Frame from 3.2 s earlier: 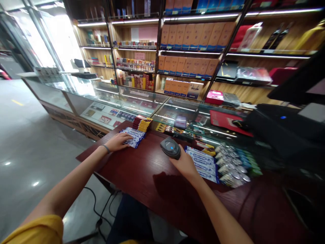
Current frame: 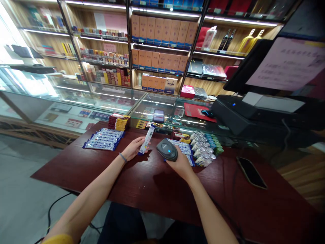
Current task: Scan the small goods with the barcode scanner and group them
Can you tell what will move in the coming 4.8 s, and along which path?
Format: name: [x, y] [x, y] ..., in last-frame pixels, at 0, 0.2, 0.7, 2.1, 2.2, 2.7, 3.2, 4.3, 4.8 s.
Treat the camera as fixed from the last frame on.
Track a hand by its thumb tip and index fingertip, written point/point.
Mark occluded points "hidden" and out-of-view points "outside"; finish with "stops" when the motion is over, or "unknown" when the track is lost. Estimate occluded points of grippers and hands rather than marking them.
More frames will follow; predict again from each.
dark gray barcode scanner: [168, 150] [167, 147] [152, 143] [154, 145] [159, 143] [194, 143] [204, 148] [181, 155] [181, 155]
blue and white stick packet: [148, 139] [142, 134] [112, 131] hidden hidden hidden hidden hidden hidden
blue and white stick packet: hidden hidden [182, 162] [182, 162] [182, 162] [182, 162] [182, 162] [159, 139] [159, 139]
left hand: [146, 140]/[148, 139] [144, 136]/[143, 133] [112, 133]/[115, 129] [119, 131]/[122, 126] [126, 132]/[129, 126] [168, 146]/[170, 139] [176, 152]/[178, 148] [156, 140]/[158, 140] [157, 140]/[158, 140]
right hand: [166, 159]/[168, 148] [166, 157]/[167, 145] [151, 152]/[153, 143] [154, 153]/[155, 144] [158, 151]/[159, 143] [190, 151]/[192, 140] [200, 155]/[202, 147] [180, 163]/[183, 151] [179, 163]/[182, 153]

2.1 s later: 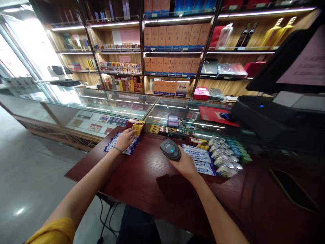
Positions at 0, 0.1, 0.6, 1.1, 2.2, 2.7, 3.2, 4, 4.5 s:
dark gray barcode scanner: [171, 150] [175, 149] [215, 150] [228, 157] [200, 163] [200, 163] [191, 153] [168, 150] [172, 149]
blue and white stick packet: [202, 171] [202, 171] [202, 171] [202, 171] [176, 145] [176, 145] [154, 129] [127, 137] hidden
left hand: [136, 136]/[138, 131] [143, 137]/[145, 131] [185, 152]/[187, 145] [194, 159]/[195, 155] [172, 146]/[174, 146] [173, 146]/[174, 145] [151, 136]/[151, 131] [123, 137]/[128, 135] [128, 138]/[131, 133]
right hand: [171, 159]/[172, 150] [175, 157]/[176, 149] [211, 159]/[213, 147] [223, 165]/[225, 155] [200, 172]/[202, 158] [199, 171]/[201, 160] [190, 162]/[193, 152] [169, 158]/[171, 149] [173, 157]/[175, 149]

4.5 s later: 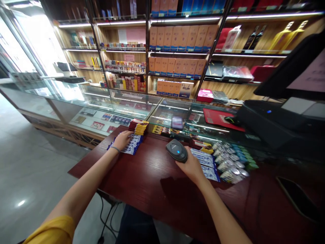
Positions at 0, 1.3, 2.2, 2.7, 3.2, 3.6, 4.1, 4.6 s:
dark gray barcode scanner: [177, 151] [237, 174] [216, 175] [211, 168] [198, 159] [180, 158] [171, 157] [195, 162]
blue and white stick packet: [208, 176] [208, 176] [188, 152] [179, 145] [144, 132] [128, 137] [129, 137] hidden
left hand: [131, 137]/[135, 133] [200, 174]/[199, 172] [185, 153]/[187, 153] [181, 147]/[179, 143] [140, 135]/[143, 130] [125, 138]/[129, 135] [125, 139]/[130, 135] [162, 147]/[165, 138]
right hand: [177, 160]/[180, 152] [231, 182]/[236, 171] [214, 185]/[216, 172] [208, 177]/[213, 168] [196, 168]/[199, 157] [179, 166]/[181, 157] [171, 166]/[173, 157] [194, 172]/[196, 161]

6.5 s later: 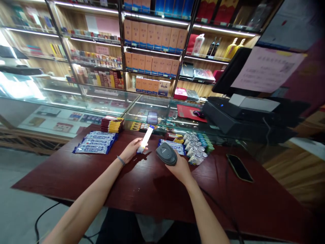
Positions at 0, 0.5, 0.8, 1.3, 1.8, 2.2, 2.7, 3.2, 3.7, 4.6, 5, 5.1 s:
dark gray barcode scanner: [167, 155] [162, 150] [150, 147] [136, 148] [143, 147] [173, 148] [196, 154] [192, 156] [184, 153] [165, 150] [153, 150] [150, 149]
blue and white stick packet: [146, 138] [137, 135] [111, 127] [99, 135] hidden hidden hidden hidden hidden hidden hidden hidden
blue and white stick packet: hidden hidden [174, 152] [174, 152] [174, 152] [174, 152] [174, 152] [174, 152] [156, 137] [143, 138] [129, 131] [119, 134]
left hand: [144, 141]/[145, 140] [138, 135]/[137, 132] [111, 133]/[111, 126] [92, 141]/[100, 138] [106, 139]/[111, 133] [145, 143]/[148, 138] [169, 150]/[171, 144] [169, 151]/[170, 150] [154, 140]/[155, 137] [141, 140]/[143, 138] [122, 137]/[125, 132] [110, 139]/[114, 134]
right hand: [166, 162]/[168, 153] [162, 159]/[163, 148] [151, 155]/[152, 146] [136, 156]/[138, 146] [144, 155]/[146, 146] [171, 158]/[174, 147] [193, 163]/[197, 152] [190, 164]/[193, 154] [182, 160]/[182, 150] [164, 159]/[166, 144] [154, 158]/[154, 148] [151, 159]/[151, 149]

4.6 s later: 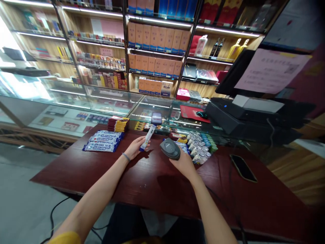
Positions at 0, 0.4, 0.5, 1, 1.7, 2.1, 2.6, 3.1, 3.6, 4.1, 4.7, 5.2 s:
dark gray barcode scanner: [170, 149] [159, 148] [155, 148] [137, 150] [160, 150] [173, 150] [198, 156] [198, 156] [183, 148] [172, 154] [166, 147] [144, 143]
blue and white stick packet: [148, 137] [135, 130] [125, 133] [104, 137] hidden hidden hidden hidden hidden hidden hidden hidden
blue and white stick packet: hidden [178, 151] [178, 151] [178, 151] [178, 151] [178, 151] [178, 151] [178, 153] [155, 142] [155, 140] [141, 129] [109, 134]
left hand: [147, 139]/[148, 137] [128, 136]/[131, 131] [118, 137]/[121, 133] [98, 145]/[103, 141] [117, 144]/[119, 137] [150, 146]/[153, 139] [175, 153]/[179, 148] [174, 152]/[176, 153] [155, 141]/[155, 141] [155, 141]/[155, 140] [141, 132]/[139, 129] [105, 136]/[109, 133]
right hand: [169, 157]/[171, 144] [159, 156]/[159, 147] [157, 157]/[156, 148] [139, 158]/[139, 150] unknown

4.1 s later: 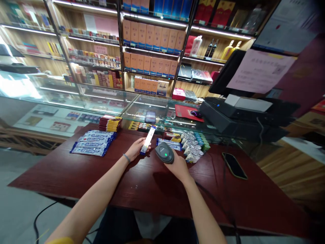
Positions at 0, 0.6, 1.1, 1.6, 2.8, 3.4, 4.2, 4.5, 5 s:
dark gray barcode scanner: [165, 153] [158, 147] [135, 142] [129, 142] [186, 149] [191, 150] [174, 146] [165, 151] [165, 152]
blue and white stick packet: [148, 140] [133, 128] [99, 134] [98, 135] hidden hidden hidden hidden hidden
blue and white stick packet: hidden hidden [170, 147] [170, 147] [170, 147] [170, 147] [145, 140] stops
left hand: [147, 141]/[148, 140] [132, 132]/[132, 128] [95, 136]/[100, 132] [94, 135]/[100, 133] [163, 144]/[166, 141] [167, 144]/[171, 142] [145, 140]/[147, 139] stops
right hand: [165, 161]/[166, 151] [158, 155]/[159, 144] [136, 150]/[138, 142] [129, 150]/[132, 142] [185, 157]/[188, 145] [188, 158]/[192, 145] [173, 154]/[175, 143] [165, 159]/[167, 149] [165, 160]/[167, 150]

